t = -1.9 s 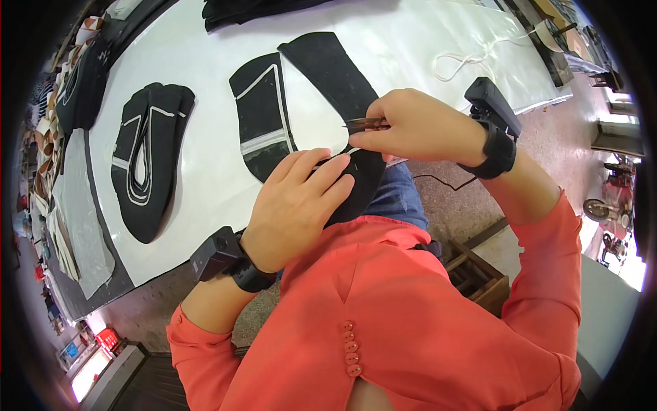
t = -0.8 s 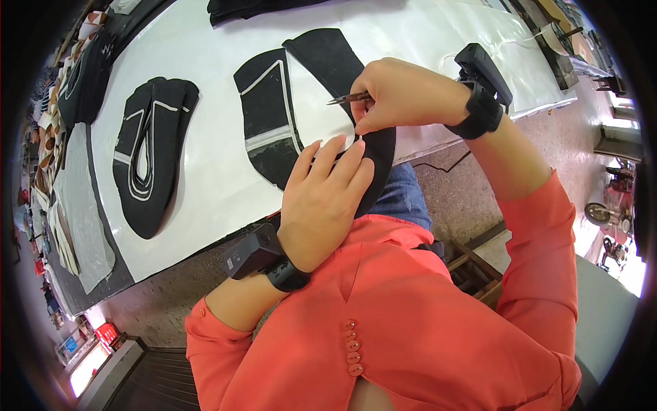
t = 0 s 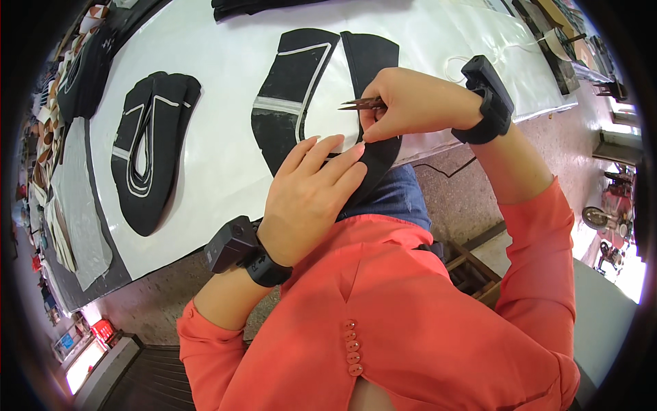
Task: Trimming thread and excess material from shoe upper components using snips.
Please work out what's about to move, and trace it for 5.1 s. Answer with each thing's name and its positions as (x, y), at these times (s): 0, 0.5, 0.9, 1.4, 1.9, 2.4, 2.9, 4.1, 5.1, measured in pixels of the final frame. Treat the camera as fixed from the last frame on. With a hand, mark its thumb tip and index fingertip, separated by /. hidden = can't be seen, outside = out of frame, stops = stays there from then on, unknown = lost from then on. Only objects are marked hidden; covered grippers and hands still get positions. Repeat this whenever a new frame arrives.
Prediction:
small dark metal thread snips: (364, 104) (363, 94) (366, 91) (371, 98) (365, 88) (378, 63) (381, 83) (389, 71) (412, 115)
black U-shaped shoe upper: (280, 109) (281, 106) (281, 104) (284, 103) (283, 103) (284, 103) (277, 119) (274, 117) (260, 128)
thin white tape strip: (457, 62) (458, 62) (456, 60) (460, 60) (457, 59) (462, 57) (459, 55) (466, 57) (476, 66)
left hand: (343, 182)/(357, 164) (351, 178)/(364, 161) (346, 180)/(357, 169) (345, 188)/(349, 178) (347, 174)/(360, 160) (350, 175)/(360, 160) (344, 173)/(358, 163) (362, 132)/(377, 117) (355, 113)/(364, 87)
right hand: (373, 136)/(381, 129) (367, 125)/(377, 115) (370, 121)/(380, 113) (374, 130)/(385, 122) (369, 117)/(378, 109) (373, 95)/(383, 89) (381, 117)/(391, 112) (386, 94)/(390, 89) (402, 118)/(429, 113)

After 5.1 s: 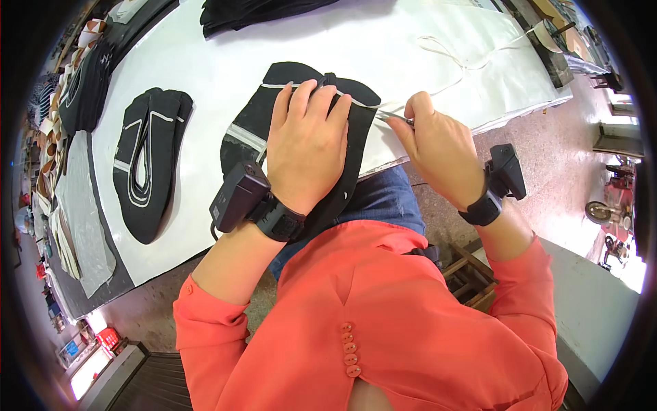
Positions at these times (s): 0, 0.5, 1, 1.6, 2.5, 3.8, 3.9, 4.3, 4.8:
small dark metal thread snips: (396, 119) (385, 128) (371, 140) (319, 158) (367, 133) (345, 140) (351, 139) (440, 77) (421, 55)
black U-shaped shoe upper: (249, 140) (250, 139) (246, 142) (194, 109) (169, 153) (130, 174) stops
black U-shaped shoe upper: hidden hidden hidden outside outside outside hidden (232, 118) (263, 161)
thin white tape strip: (460, 66) (461, 65) (467, 62) (467, 62) (467, 62) (467, 62) (467, 62) (467, 62) (493, 53)
left hand: (340, 121)/(347, 95) (352, 135)/(364, 105) (210, 141)/(222, 123) (172, 170)/(168, 148) (163, 71)/(159, 52) outside outside (256, 170)/(281, 146) (282, 205)/(275, 175)
right hand: (386, 123)/(413, 116) (387, 93)/(406, 93) (353, 172)/(354, 155) (311, 179)/(310, 163) (341, 144)/(346, 141) (323, 147)/(327, 142) (328, 147)/(332, 143) (406, 73)/(412, 81) (410, 73)/(413, 61)

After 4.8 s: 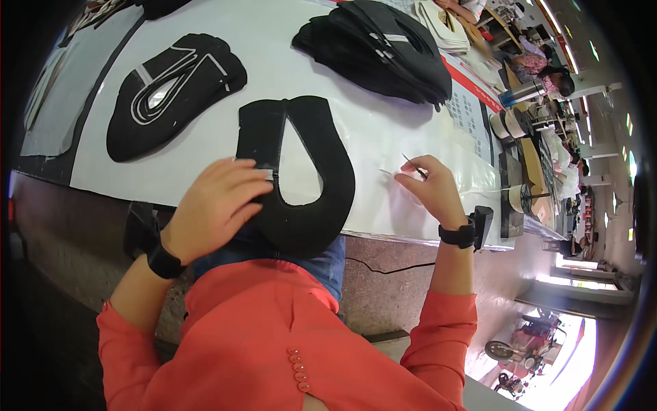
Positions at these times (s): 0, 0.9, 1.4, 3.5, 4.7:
small dark metal thread snips: (416, 167) (313, 117) (308, 125) (345, 176) (329, 216)
black U-shaped shoe upper: (267, 170) (301, 197) (302, 201) (303, 205) (313, 206)
thin white tape strip: (467, 191) (289, 135) (288, 148) (315, 158) (418, 206)
left hand: (252, 212)/(266, 186) (291, 232)/(295, 202) (269, 217)/(275, 187) (269, 181)/(283, 168) (269, 200)/(286, 174)
right hand: (400, 176)/(407, 168) (306, 136)/(313, 136) (302, 143)/(309, 144) (345, 176)/(333, 161) (328, 230)/(323, 184)

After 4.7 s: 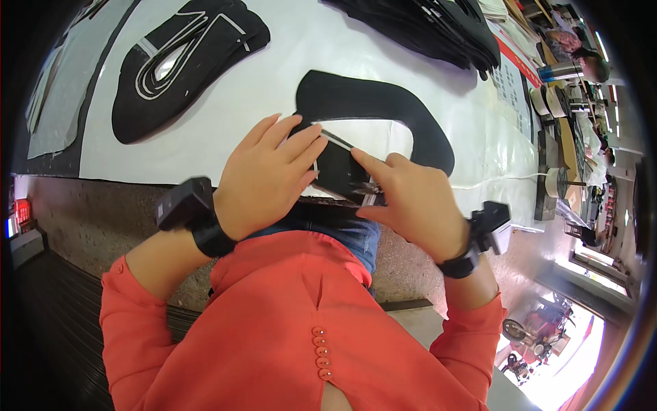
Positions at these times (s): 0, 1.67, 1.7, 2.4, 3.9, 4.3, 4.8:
small dark metal thread snips: (370, 190) (392, 154) (392, 154) (412, 156) (399, 151) (402, 141) (398, 154)
black U-shaped shoe upper: (354, 181) (363, 187) (363, 188) (374, 188) (387, 190) (392, 189) (304, 140)
thin white tape strip: (467, 187) (498, 181) (498, 181) (500, 178) (519, 178) (523, 176) (515, 182)
left hand: (302, 172)/(322, 142) (318, 193)/(331, 167) (318, 193)/(330, 168) (345, 200)/(361, 185) (364, 201)/(374, 191) (367, 199)/(379, 189) (348, 201)/(362, 193)
right hand: (367, 205)/(364, 154) (375, 169)/(385, 176) (375, 169)/(385, 176) (394, 172)/(401, 175) (393, 172)/(399, 170) (396, 165)/(401, 162) (390, 173)/(394, 171)

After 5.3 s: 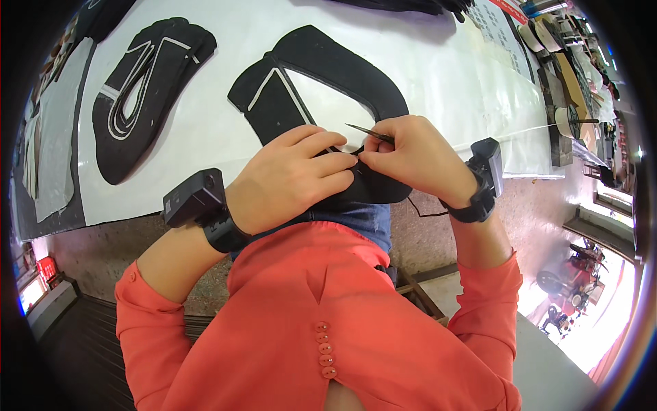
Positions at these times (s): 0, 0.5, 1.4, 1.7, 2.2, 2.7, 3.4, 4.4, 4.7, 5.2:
small dark metal thread snips: (373, 134) (384, 123) (390, 113) (391, 106) (390, 103) (377, 133) (382, 124) (392, 124) (389, 109) (379, 110)
black U-shaped shoe upper: (279, 119) (281, 125) (284, 136) (285, 138) (292, 143) (311, 84) (314, 85) (318, 80) stops
thin white tape strip: (518, 133) (525, 131) (531, 128) (534, 128) (540, 127) (519, 132) (524, 127) (533, 131) stops
left hand: (327, 186)/(339, 175) (332, 188)/(344, 176) (353, 177)/(363, 167) (357, 175)/(362, 167) (347, 193)/(360, 177) (333, 195)/(346, 177) (345, 183)/(357, 171) (348, 181)/(359, 170) (349, 181)/(360, 170) (346, 183)/(355, 174)
right hand: (374, 157)/(378, 154) (379, 144)/(384, 142) (386, 138)/(393, 133) (388, 130)/(396, 128) (388, 127)/(397, 122) (371, 150)/(377, 153) (379, 147)/(390, 143) (387, 143)/(393, 141) (384, 138)/(391, 136) (379, 140)/(388, 137)

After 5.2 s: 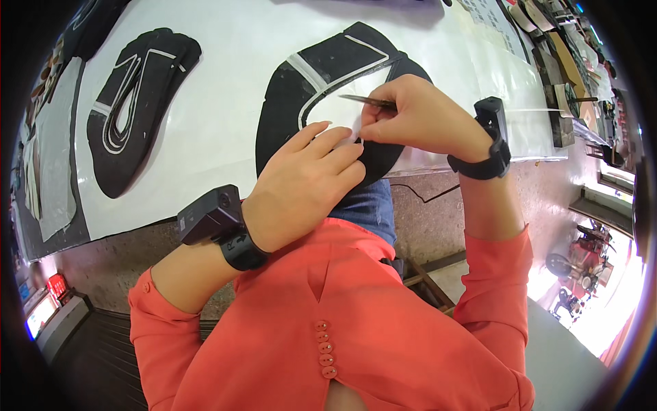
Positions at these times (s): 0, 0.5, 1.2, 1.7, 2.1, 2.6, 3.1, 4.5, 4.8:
small dark metal thread snips: (371, 101) (375, 103) (387, 98) (404, 93) (410, 81) (410, 101) (412, 88) (449, 135) (422, 162)
thin white tape strip: (529, 110) (525, 101) (530, 103) (534, 102) (530, 103) (535, 107) (532, 102) (520, 114) (516, 125)
left hand: (342, 178)/(350, 168) (337, 183)/(349, 169) (329, 187)/(345, 171) (340, 174)/(356, 163) (346, 174)/(359, 163) (342, 175)/(357, 166) (345, 170)/(360, 162) (372, 130)/(388, 122) (376, 133)/(402, 122)
right hand: (373, 131)/(383, 128) (368, 133)/(380, 130) (379, 127)/(390, 126) (391, 118)/(401, 116) (392, 105)/(404, 109) (399, 123)/(405, 123) (398, 112)/(409, 115) (444, 132)/(443, 125) (431, 157)/(425, 146)

